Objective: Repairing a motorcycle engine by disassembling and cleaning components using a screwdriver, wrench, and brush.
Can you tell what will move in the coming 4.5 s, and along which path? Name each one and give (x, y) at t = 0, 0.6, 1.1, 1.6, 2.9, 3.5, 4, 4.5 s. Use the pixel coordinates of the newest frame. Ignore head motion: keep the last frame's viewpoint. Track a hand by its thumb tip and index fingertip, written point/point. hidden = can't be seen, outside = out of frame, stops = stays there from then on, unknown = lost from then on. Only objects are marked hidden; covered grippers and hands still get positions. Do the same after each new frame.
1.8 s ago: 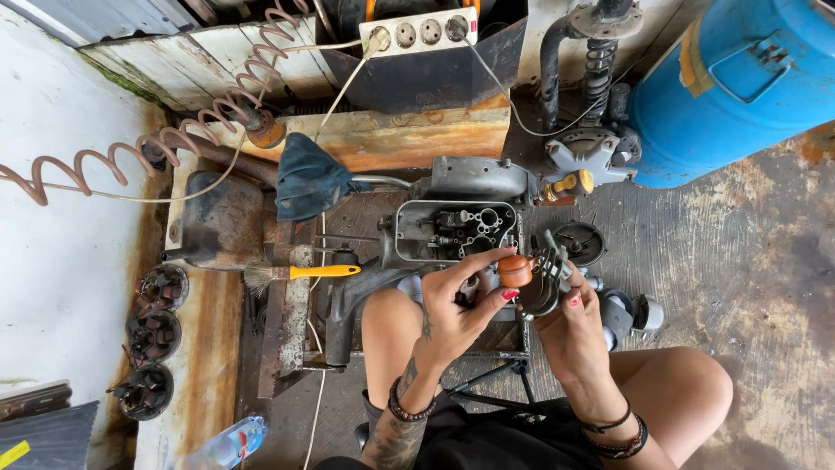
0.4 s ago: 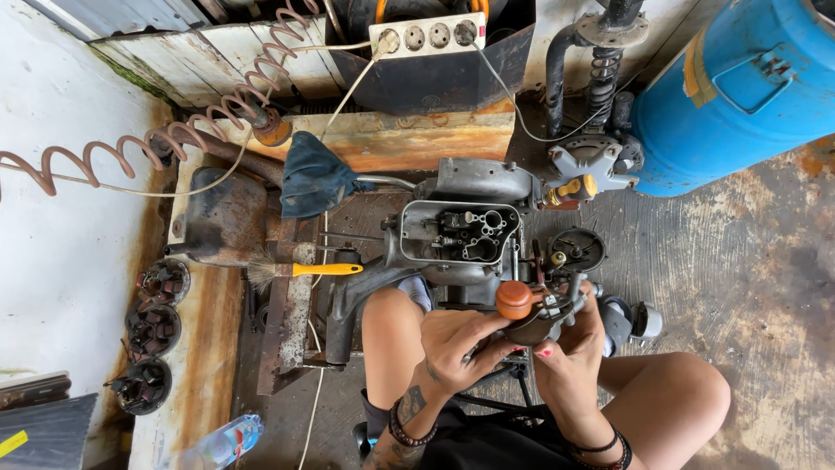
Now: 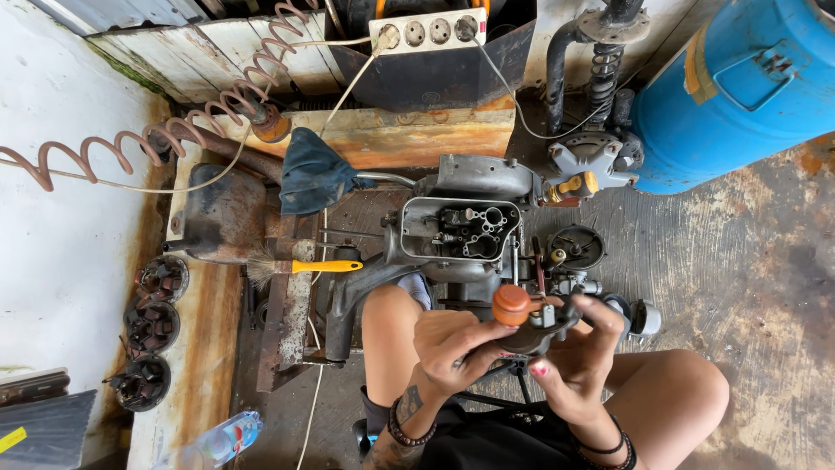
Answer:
carburetor with orange float: (535, 326) (555, 382) (578, 407) (591, 424) (578, 404) (559, 380) (552, 397) (568, 394)
left hand: (504, 350)/(511, 323) (534, 430)/(521, 352) (546, 457)/(544, 378) (556, 469)/(553, 394) (559, 444)/(549, 380) (547, 420)/(532, 356) (532, 435)/(520, 369) (541, 404)/(533, 395)
right hand: (535, 359)/(577, 304) (565, 411)/(611, 400) (591, 432)/(674, 414) (700, 413)/(648, 405) (578, 431)/(627, 389) (568, 406)/(620, 359) (563, 415)/(590, 378) (589, 428)/(626, 418)

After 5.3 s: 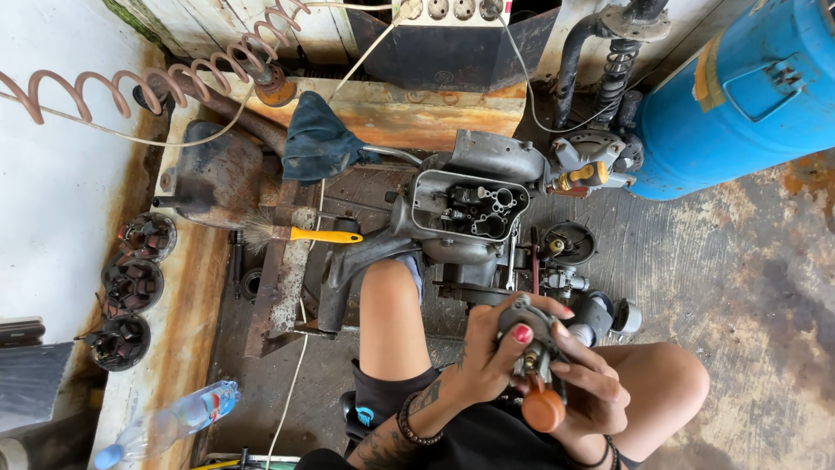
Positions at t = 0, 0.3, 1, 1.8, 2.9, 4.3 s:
carburetor with orange float: (532, 352) (517, 363) (518, 378) (523, 373) (530, 374) (531, 375)
left hand: (528, 326)/(563, 316) (519, 338)/(536, 325) (526, 362)/(534, 335) (532, 360)/(528, 341) (540, 361)/(533, 334) (535, 365)/(534, 337)
right hand: (520, 393)/(562, 368) (589, 393)/(596, 353) (552, 349)/(535, 332) (549, 344)/(544, 332) (558, 352)/(559, 335) (572, 350)/(581, 336)

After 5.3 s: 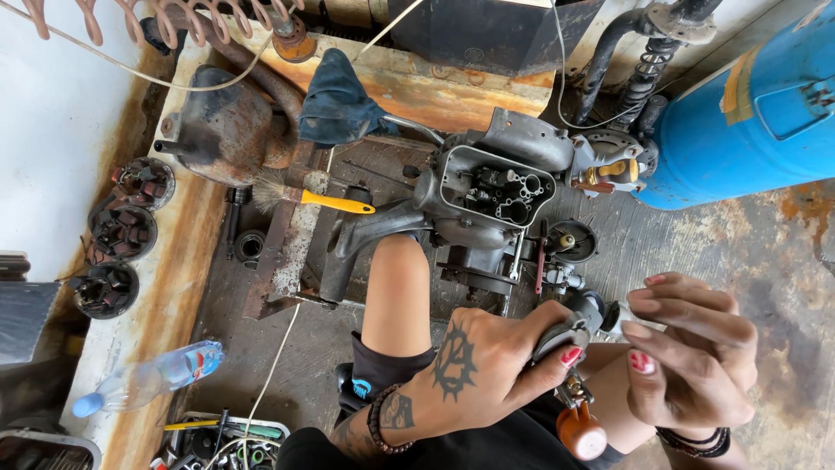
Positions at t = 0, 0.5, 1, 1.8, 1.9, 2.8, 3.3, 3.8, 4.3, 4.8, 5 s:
carburetor with orange float: (566, 366) (569, 380) (566, 387) (568, 400) (566, 397) (568, 393) (562, 380) (564, 361) (572, 371) (567, 352) (570, 347)
left hand: (576, 356)/(569, 327) (584, 368)/(575, 338) (577, 374)/(586, 345) (553, 366)/(578, 363) (552, 365)/(581, 357) (556, 353)/(588, 350) (553, 341)/(573, 351) (550, 331)/(564, 343) (563, 343)/(575, 350) (555, 325)/(561, 333) (555, 330)/(572, 318)
right hand: (640, 351)/(633, 329) (587, 335)/(599, 348) (624, 334)/(590, 322) (599, 389)/(583, 358) (601, 385)/(584, 348) (603, 356)/(585, 349) (599, 358)/(575, 334) (596, 362)/(582, 309) (601, 377)/(592, 329) (590, 367)/(586, 314) (622, 359)/(610, 320)

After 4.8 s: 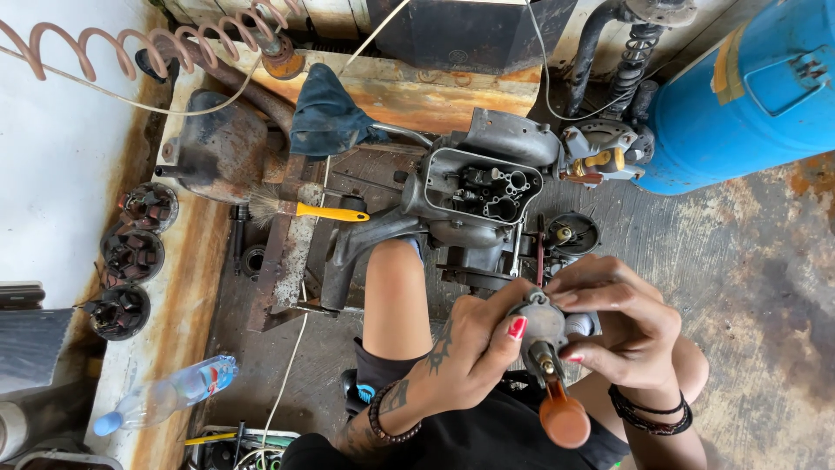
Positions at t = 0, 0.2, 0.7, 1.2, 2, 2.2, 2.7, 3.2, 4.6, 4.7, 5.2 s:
carburetor with orange float: (543, 345) (541, 339) (522, 353) (525, 390) (501, 363) (516, 375) (531, 433) (507, 400) (472, 403) (482, 422) (469, 442)
steel open-end wrench: (517, 247) (517, 247) (517, 247) (517, 247) (517, 247) (517, 247) (517, 247) (517, 247) (580, 401) (582, 399) (548, 440)
left hand: (525, 318)/(538, 326) (521, 323)/(546, 310) (494, 342)/(518, 316) (506, 371)/(515, 355) (487, 353)/(485, 332) (500, 366)/(492, 343) outside/(542, 376) (517, 444)/(510, 340) (434, 424)/(486, 363) (441, 435)/(495, 375) outside/(489, 397)
right hand: (568, 358)/(563, 306) (598, 348)/(587, 310) (615, 397)/(587, 362) (576, 449)/(605, 411) (492, 405)/(522, 373) (508, 393)/(537, 371) outside/(602, 415) (507, 429)/(560, 379) (529, 462)/(537, 429) (519, 466)/(541, 419) outside/(533, 446)

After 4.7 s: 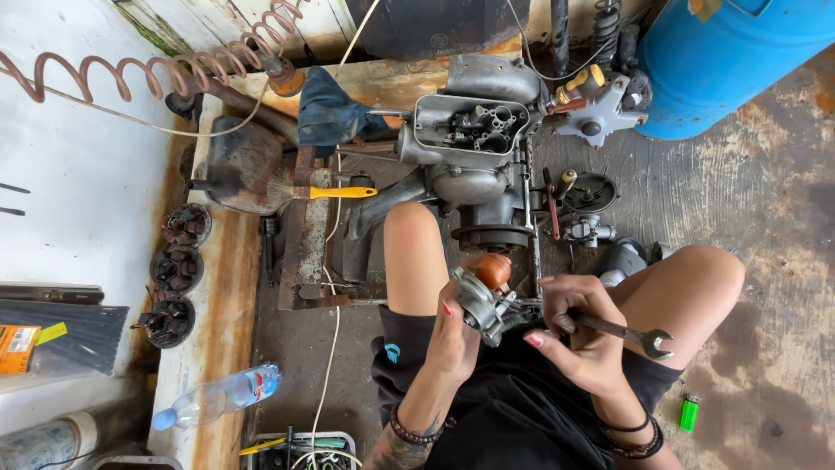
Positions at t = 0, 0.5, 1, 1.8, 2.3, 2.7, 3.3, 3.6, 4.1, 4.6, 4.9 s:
carburetor with orange float: (488, 299) (474, 309) (481, 318) (479, 317) (477, 312) (481, 306) (477, 303) (470, 299) (463, 302) (445, 295) (445, 296)
steel open-end wrench: (618, 332) (588, 381) (566, 387) (596, 361) (584, 348) (527, 359) (514, 356) (508, 365) (503, 367) (528, 333) (529, 325)
left hand: (446, 307)/(498, 264) (440, 329)/(492, 275) (492, 357)/(479, 287) (484, 345)/(476, 299) (482, 315)/(480, 288) (458, 309)/(477, 282) (470, 309)/(477, 284) (460, 299)/(461, 279) (464, 306)/(449, 284) (419, 277)/(413, 263) (450, 291)/(424, 263)
right hand: (530, 332)/(546, 286) (521, 372)/(541, 311) (483, 368)/(511, 296) (506, 341)/(494, 307) (507, 325)/(502, 309) (478, 326)/(494, 278) (487, 313)/(494, 279) (479, 321)/(493, 276) (474, 325)/(486, 279) (516, 345)/(524, 335) (517, 336)/(534, 326)

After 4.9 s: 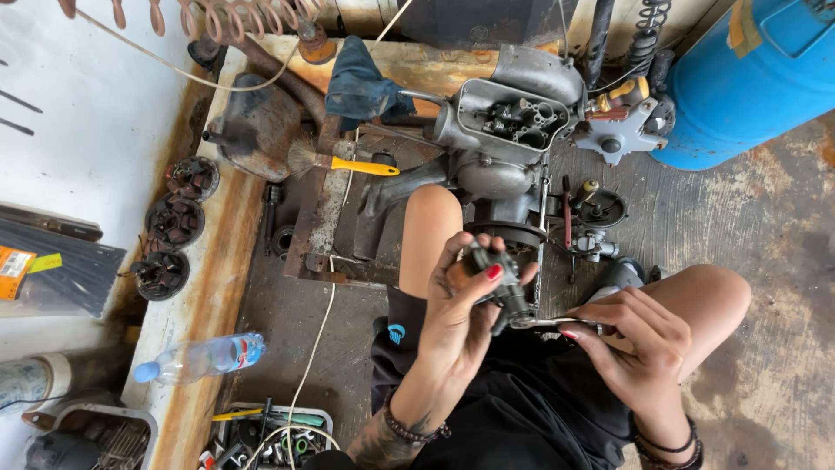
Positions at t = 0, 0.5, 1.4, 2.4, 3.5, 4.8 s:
carburetor with orange float: (491, 277) (507, 278) (480, 256) (459, 247) (546, 248) (552, 313)
steel open-end wrench: (555, 322) (566, 319) (623, 259) (546, 208) (569, 188) (569, 188)
left hand: (497, 273)/(473, 241) (503, 263)/(480, 255) (471, 242)/(452, 241) (453, 236)/(439, 234) (542, 261)/(543, 199) (560, 327)/(550, 292)
right hand: (559, 326)/(577, 320) (575, 325)/(591, 317) (630, 265)/(625, 253) (552, 211)/(561, 210) (560, 263)/(560, 235) (574, 330)/(567, 298)

